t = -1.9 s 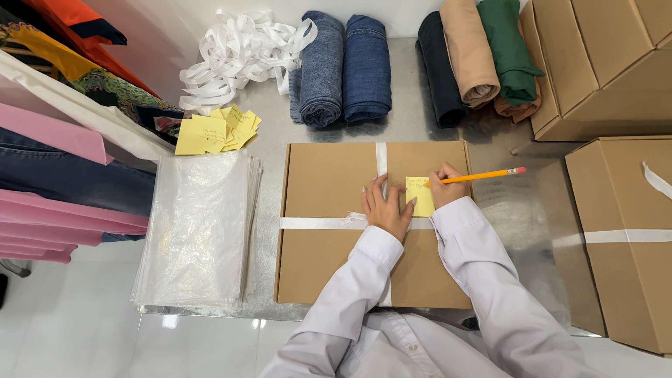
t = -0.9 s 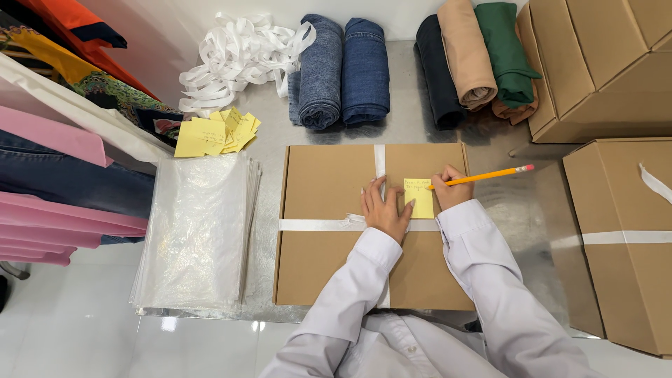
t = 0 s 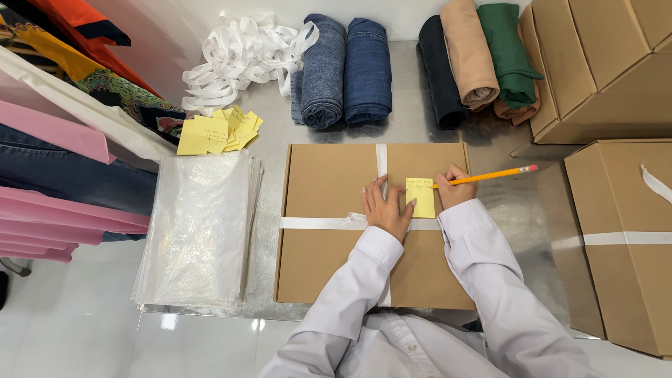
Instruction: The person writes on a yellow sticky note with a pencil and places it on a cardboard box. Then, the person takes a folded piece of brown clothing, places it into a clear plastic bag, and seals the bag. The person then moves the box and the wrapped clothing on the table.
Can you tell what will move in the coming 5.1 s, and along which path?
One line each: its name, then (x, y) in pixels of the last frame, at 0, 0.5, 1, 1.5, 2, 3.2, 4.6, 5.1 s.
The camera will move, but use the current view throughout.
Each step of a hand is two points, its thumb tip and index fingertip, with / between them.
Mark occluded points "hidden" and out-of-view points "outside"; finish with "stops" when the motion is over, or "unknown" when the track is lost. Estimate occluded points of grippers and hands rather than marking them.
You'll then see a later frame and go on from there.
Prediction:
yellow pencil: (484, 176) (485, 179) (442, 201) (308, 173) (263, 174) (276, 119) (272, 114) (272, 114)
yellow sticky note: (420, 197) (420, 197) (420, 197) (420, 199) (419, 201) (432, 150) (440, 194) (445, 187)
left hand: (414, 203)/(402, 193) (413, 203)/(401, 193) (412, 190)/(416, 197) (315, 198)/(327, 203) (266, 191)/(272, 191) (279, 149)/(276, 145) (427, 204)/(421, 198) (426, 212)/(413, 210)
right hand: (441, 176)/(447, 186) (444, 177)/(448, 187) (431, 155)/(428, 154) (370, 164)/(366, 132) (422, 186)/(423, 166) (441, 139)/(442, 136) (446, 179)/(454, 164) (454, 172)/(456, 167)

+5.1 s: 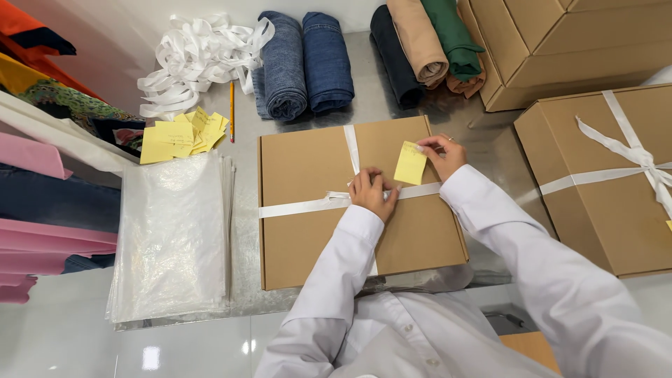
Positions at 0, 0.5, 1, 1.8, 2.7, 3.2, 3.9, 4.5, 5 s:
yellow sticky note: (411, 163) (416, 186) (418, 190) (416, 191) (417, 191) (417, 191) (556, 215) outside outside
cardboard box tied with white ribbon: (358, 200) (358, 200) (358, 200) (358, 200) (358, 200) (360, 204) (475, 193) (659, 176) outside
left hand: (397, 191)/(384, 190) (400, 192)/(388, 192) (399, 193)/(388, 191) (410, 203)/(408, 194) (345, 192)/(340, 183) (271, 203)/(265, 215) (358, 146)/(369, 153) (472, 117)/(476, 126) (559, 124)/(525, 134)
right hand: (417, 147)/(418, 143) (414, 171)/(413, 166) (414, 174)/(413, 168) (423, 189)/(440, 163) (456, 179)/(463, 163) (441, 175)/(437, 194) (596, 223)/(578, 222) outside outside

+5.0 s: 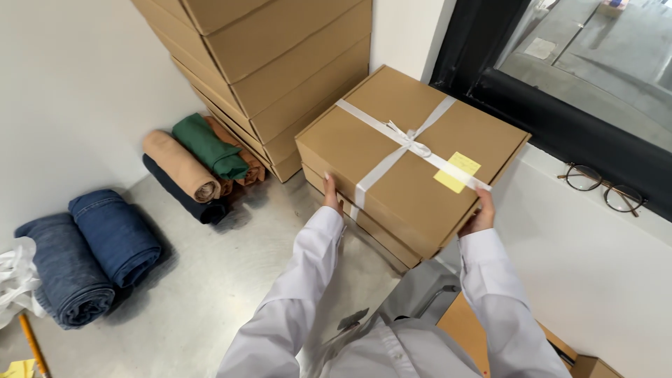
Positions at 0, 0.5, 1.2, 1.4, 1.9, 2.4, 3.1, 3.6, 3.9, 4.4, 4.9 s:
yellow sticky note: (457, 172) (455, 175) (462, 190) (462, 190) (462, 190) hidden hidden hidden hidden hidden hidden
cardboard box tied with white ribbon: (408, 145) (415, 143) (424, 165) (425, 163) outside stops
left hand: (327, 170)/(323, 179) (335, 176)/(323, 180) (359, 197)/(338, 192) (356, 202)/(337, 197) (308, 231)/(320, 216) (150, 363)/(164, 347) outside outside outside outside outside
right hand: (475, 175)/(463, 187) (479, 175)/(462, 188) (475, 203)/(501, 212) (441, 224)/(474, 213) (419, 220)/(457, 191) (248, 281)/(247, 259) (187, 321)/(186, 311) (192, 322)/(185, 316) stops

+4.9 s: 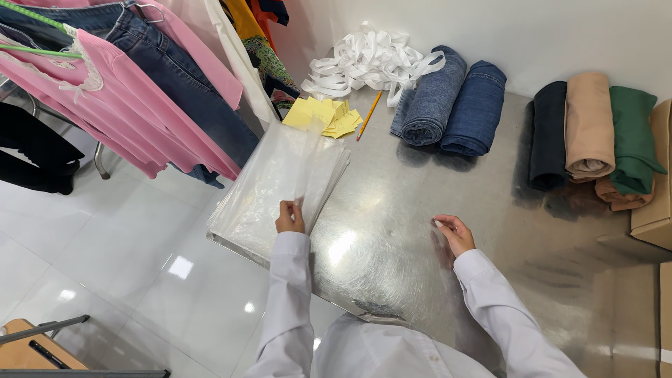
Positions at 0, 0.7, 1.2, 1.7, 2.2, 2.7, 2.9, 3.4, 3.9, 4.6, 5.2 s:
clear plastic bag: (281, 185) (448, 215) (412, 215) (363, 227) (360, 230) (373, 242) (368, 241) (365, 232) (367, 226) (365, 223) (365, 220)
left hand: (297, 202)/(295, 204) (436, 220)/(437, 223) (366, 187)/(380, 171) (290, 194)/(290, 198) (275, 210)/(271, 206) (361, 213)/(359, 199) (408, 235)/(407, 211) (414, 234)/(408, 204) (413, 226)/(406, 199) (442, 239)/(440, 238) (439, 235)/(442, 240)
right hand: (437, 223)/(437, 214) (489, 198)/(450, 194) (447, 231)/(470, 217) (445, 236)/(476, 230) (467, 196)/(481, 191) (476, 211)/(473, 203) (473, 223)/(471, 215) (467, 239)/(466, 236) (461, 243)/(462, 237) (445, 246)/(450, 239) (444, 255)/(455, 234)

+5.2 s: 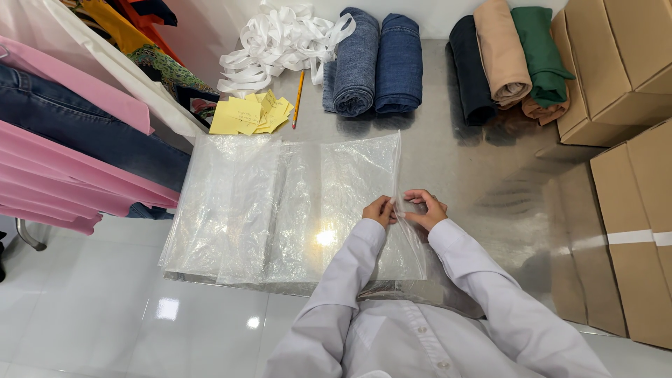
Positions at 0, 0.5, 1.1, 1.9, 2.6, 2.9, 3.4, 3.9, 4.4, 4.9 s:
clear plastic bag: (315, 210) (316, 211) (322, 208) (323, 211) (321, 213) (327, 217) (328, 223) (324, 222) (323, 222) (318, 219)
rolled tan garment: (502, 53) (502, 53) (502, 53) (510, 51) (498, 111) (466, 176) (472, 182) (468, 180) (468, 179) (471, 170)
left hand: (393, 199)/(397, 203) (397, 208)/(394, 208) (388, 170)/(382, 173) (397, 171)/(388, 180) (397, 176)/(387, 181) (398, 180)/(390, 184) (401, 183)/(391, 187) (398, 182)/(387, 187) (396, 183)/(385, 187) (409, 203)/(392, 199)
right hand: (401, 217)/(405, 194) (415, 204)/(420, 182) (430, 174)/(437, 166) (506, 58)/(540, 87) (538, 137)/(537, 140) (511, 193)/(503, 198) (531, 207)/(562, 209) (473, 173)/(462, 193) (478, 159)/(451, 178) (482, 157)/(466, 180)

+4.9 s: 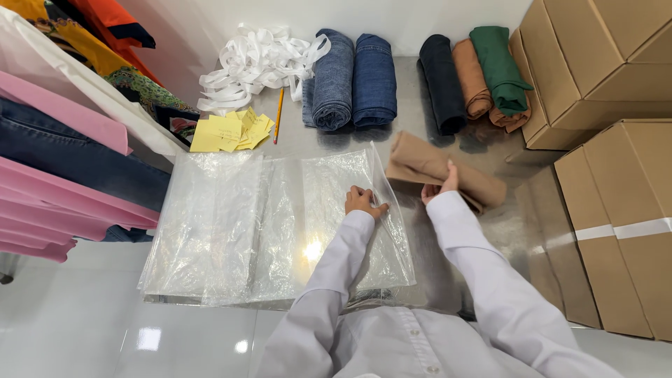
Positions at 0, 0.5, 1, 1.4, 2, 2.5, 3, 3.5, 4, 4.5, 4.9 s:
clear plastic bag: (302, 226) (299, 221) (297, 225) (300, 225) (301, 219) (344, 207) (396, 175) (445, 159) (436, 164) (428, 187) (422, 192)
rolled tan garment: (444, 173) (424, 181) (403, 207) (422, 221) (431, 215) (386, 193) (410, 171) (456, 170) (436, 175) (424, 176) (418, 180)
left hand: (388, 206)/(372, 203) (393, 209)/(377, 210) (381, 200)/(375, 210) (370, 189)/(370, 194) (378, 180)/(372, 185) (434, 192)/(426, 194) (468, 210)/(467, 206) (426, 194)/(406, 165) (376, 196)/(366, 204) (398, 242)/(389, 240) (397, 208)/(389, 204)
right hand: (451, 160)/(439, 182) (424, 180)/(415, 180) (401, 215)/(407, 196) (425, 230)/(426, 204) (431, 235)/(417, 207) (410, 201)/(400, 191) (426, 183)/(418, 180) (452, 175)/(444, 174) (433, 173)/(428, 170) (413, 155)/(416, 161) (412, 159)/(407, 169)

